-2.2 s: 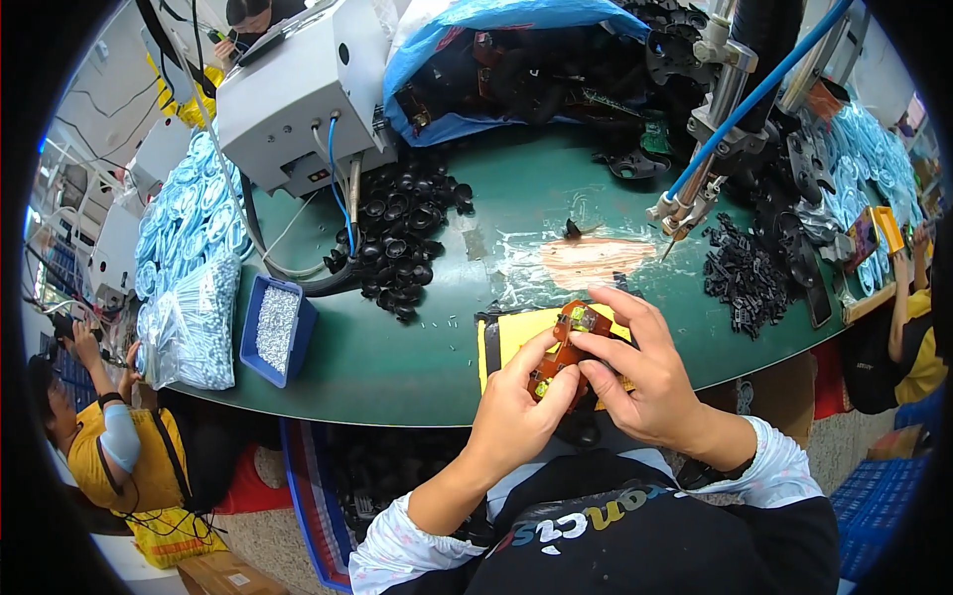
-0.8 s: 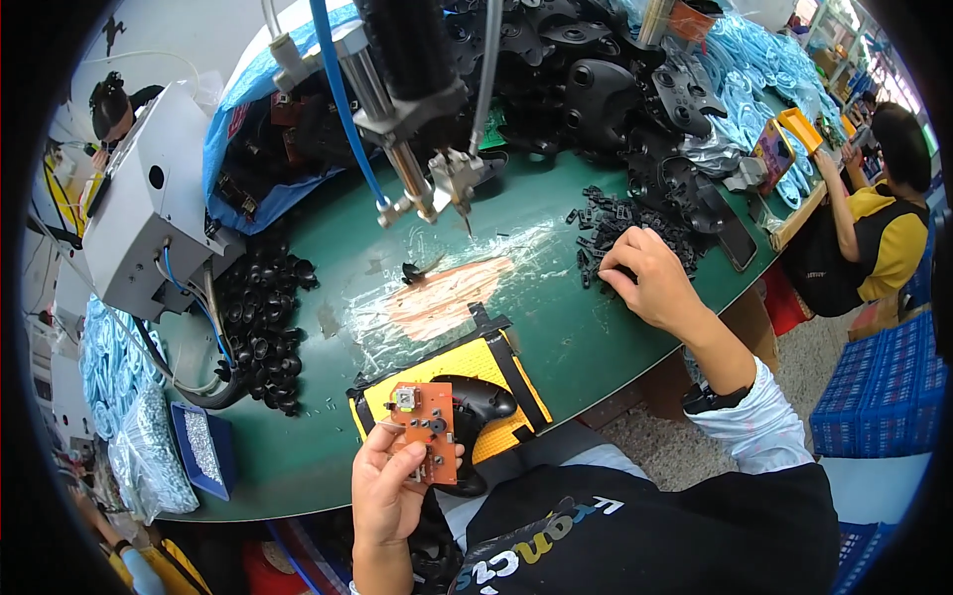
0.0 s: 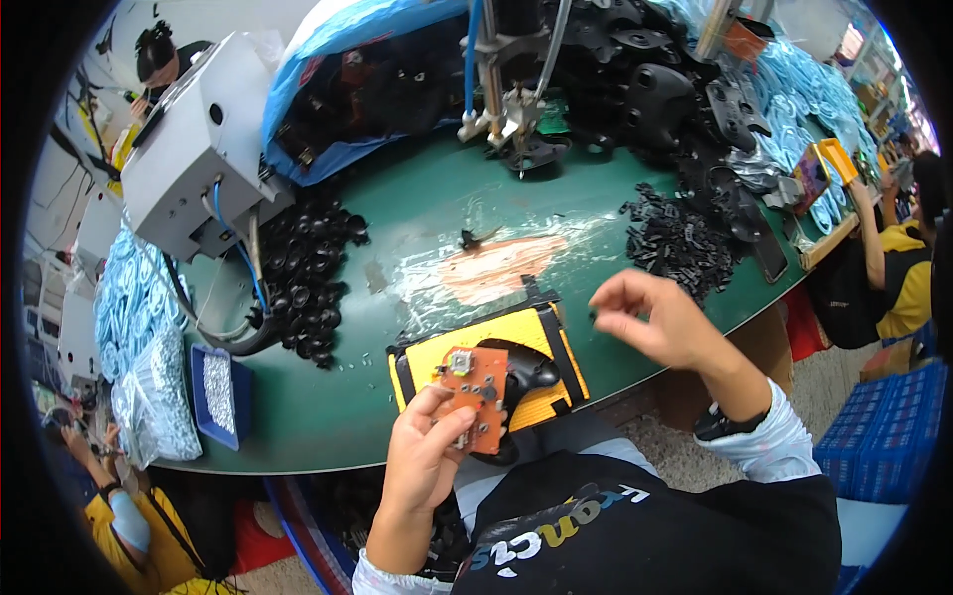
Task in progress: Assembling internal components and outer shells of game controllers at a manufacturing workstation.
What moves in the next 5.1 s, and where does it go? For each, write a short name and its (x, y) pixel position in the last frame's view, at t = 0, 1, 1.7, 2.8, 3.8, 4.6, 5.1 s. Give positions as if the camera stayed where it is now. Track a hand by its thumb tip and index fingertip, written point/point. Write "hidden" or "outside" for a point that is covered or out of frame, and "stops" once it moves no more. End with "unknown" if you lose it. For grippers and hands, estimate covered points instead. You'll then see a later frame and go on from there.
orange circuit board: (474, 399) (481, 376) (493, 375) (488, 349) (478, 351) (478, 345) (474, 370)
black controller back shell: (521, 381) (521, 381) (503, 411) (495, 387) (484, 388) stops
small black plastic piece: (594, 314) (524, 377) hidden hidden hidden hidden hidden
left hand: (470, 413)/(468, 378) (497, 393)/(483, 359) (495, 389)/(499, 363) (494, 420)/(463, 403) (465, 415)/(455, 401) (447, 406)/(438, 395) (470, 436)/(464, 407)
right hand: (601, 322)/(595, 309) (530, 385)/(524, 371) (522, 411)/(481, 324) (520, 335)/(514, 303) (517, 332)/(509, 302) (515, 327)/(509, 297) (517, 361)/(506, 336)

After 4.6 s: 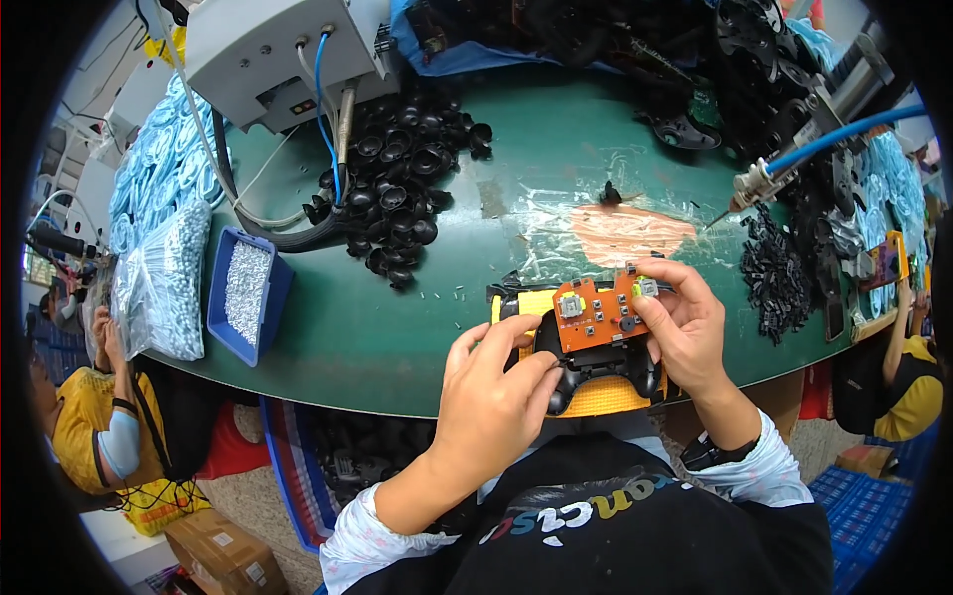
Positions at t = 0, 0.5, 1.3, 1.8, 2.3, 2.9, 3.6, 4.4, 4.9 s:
orange circuit board: (602, 312) (595, 340) (600, 346) stops
black thumbstick cap: hidden hidden hidden hidden hidden hidden (390, 283) (495, 350) (555, 339)
left hand: (544, 370)/(542, 356) (552, 406)/(562, 375) (557, 411)/(568, 375) (563, 397)/(585, 370) (564, 396)/(584, 371) (527, 381)/(529, 351) (401, 300)/(394, 293) (495, 365)/(494, 331) (555, 362)/(552, 330)
right hand: (637, 304)/(639, 270) (630, 340)/(634, 312) (639, 355)/(640, 328) (690, 344)/(682, 321) (646, 398)/(649, 376) (531, 288)/(509, 268) (467, 255)/(443, 239) (535, 243)/(525, 233) (618, 255)/(601, 244)

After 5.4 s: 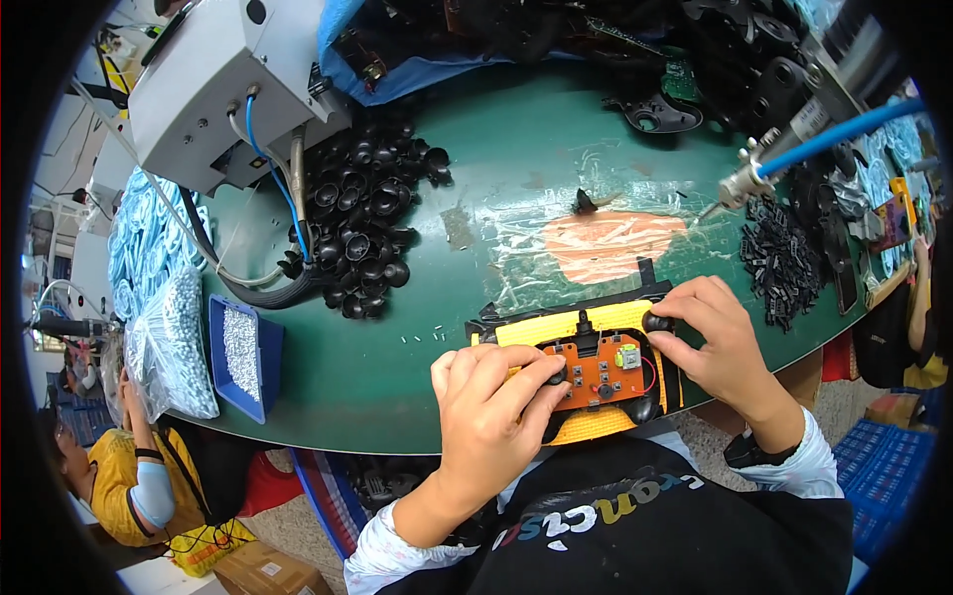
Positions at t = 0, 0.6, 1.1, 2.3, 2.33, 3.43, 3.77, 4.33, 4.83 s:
black controller back shell: (599, 387) (599, 387) (599, 387) (599, 387) (599, 387) (599, 387) (599, 387) (599, 387) (601, 406)
black controller front shell: (661, 116) (661, 116) (661, 116) (661, 116) (661, 116) (637, 351) (646, 338) (624, 360) (589, 379)
black thumbstick cap: (657, 321) (631, 359) (626, 359) (617, 360) (620, 351) hidden hidden hidden (628, 360)
left hand: (553, 389)/(555, 365) (555, 392)/(562, 362) (546, 392)/(558, 360) (543, 385)/(549, 361) (541, 387)/(546, 363) (583, 444)/(562, 342) (510, 423)/(497, 383) (530, 414)/(515, 375) (568, 412)/(528, 345)
right hand: (661, 338)/(660, 313) (641, 374)/(643, 359) (643, 382)/(634, 369) (629, 372)/(630, 360) (625, 375)/(626, 361) (740, 360)/(741, 305) (680, 378)/(694, 307) (642, 401)/(658, 329) (608, 414)/(610, 342)

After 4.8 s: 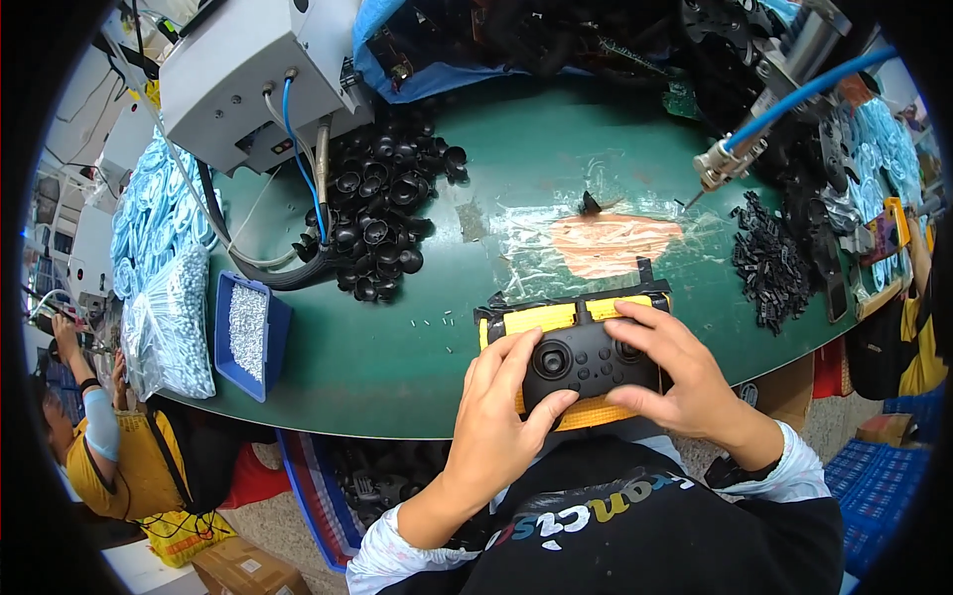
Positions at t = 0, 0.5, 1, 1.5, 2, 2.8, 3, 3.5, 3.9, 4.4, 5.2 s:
black controller back shell: (600, 390) (605, 408) (611, 428) (598, 430) (598, 431) (589, 434) (592, 438) (577, 441) (615, 432) (579, 396) (600, 358)
black controller front shell: (591, 366) (606, 429) (613, 448) (601, 452) (602, 453) (605, 454) (613, 456) (595, 461) (631, 453) (584, 419) hidden
left hand: (569, 400)/(534, 332) (592, 441)/(588, 393) (594, 446)/(592, 413) (593, 454)/(586, 416) (594, 452)/(580, 424) (586, 455)/(576, 425) (587, 455)/(578, 426) (589, 456)/(570, 422) (579, 451)/(567, 420) (571, 433)/(556, 395) (568, 426)/(577, 414)
right hand: (608, 403)/(612, 331) (614, 434)/(615, 393) (607, 456)/(609, 416) (636, 436)/(624, 427) (643, 438)/(628, 428) (630, 450)/(626, 434) (632, 468)/(618, 440) (594, 467)/(601, 437) (604, 478)/(613, 413) (606, 411)/(588, 367) (644, 419)/(651, 391)

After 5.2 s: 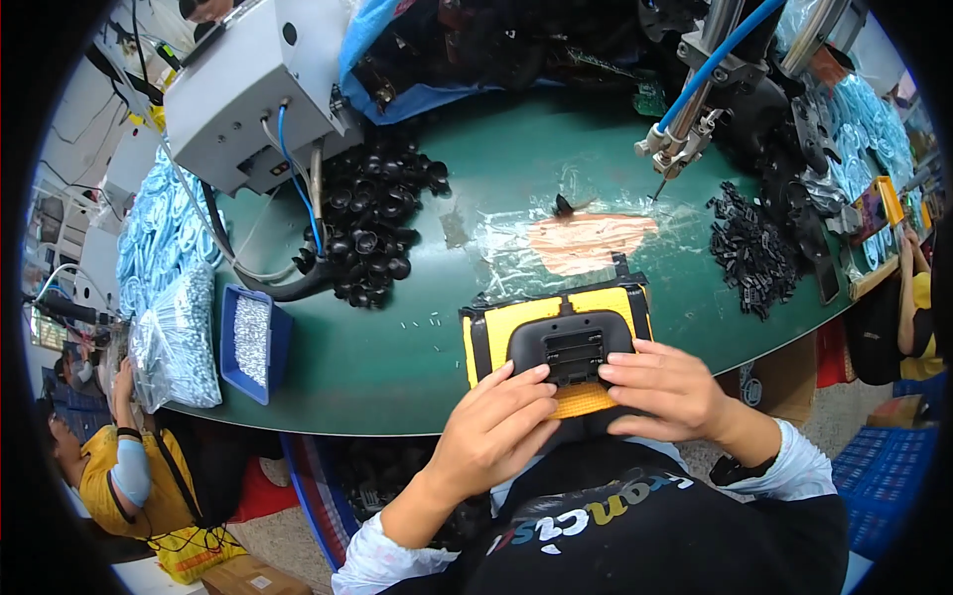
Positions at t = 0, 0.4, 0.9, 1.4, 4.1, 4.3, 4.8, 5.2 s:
pneumatic screwdriver with blue hose: (707, 86) (712, 63) (750, 393) (740, 386) (586, 456) (665, 345) (760, 60) (664, 30)
left hand: (549, 418)/(554, 404) (564, 385)/(605, 347) (561, 389)/(607, 349) (565, 384)/(607, 349) (561, 352)/(541, 318) (556, 371)/(529, 315) (556, 404)/(549, 351) (562, 393)/(544, 351)
right hand: (622, 407)/(624, 378) outside (863, 439)/(851, 426) (845, 443)/(837, 431) outside unknown

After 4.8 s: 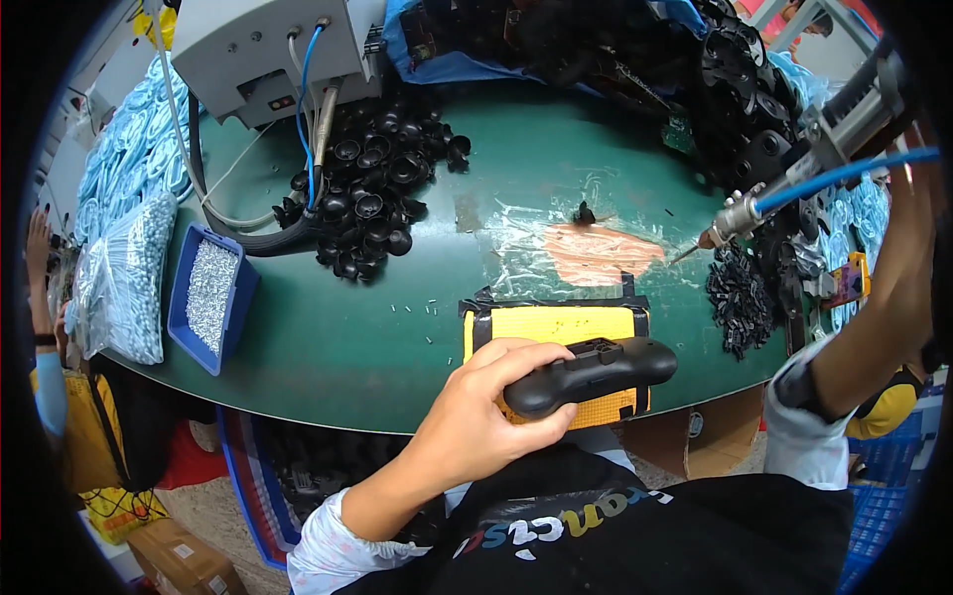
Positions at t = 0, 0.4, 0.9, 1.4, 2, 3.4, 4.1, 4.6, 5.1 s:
pneumatic screwdriver with blue hose: (826, 149) (757, 92) stops
orange circuit board: hidden hidden hidden hidden (546, 35) (567, 376) (549, 389) (555, 385) (553, 397)
black controller back shell: hidden hidden hidden hidden (515, 103) (597, 410) (619, 394) stops
small black plastic piece: hidden hidden hidden hidden hidden hidden (704, 282) (656, 344) (629, 343)
left hand: (567, 417)/(566, 362) (572, 406)/(559, 360) (402, 452)/(421, 320) (509, 31)/(504, 41) (495, 12)/(505, 17) (560, 377)/(553, 374) (539, 382)/(544, 367) (543, 380)/(551, 366) (540, 389)/(547, 376)

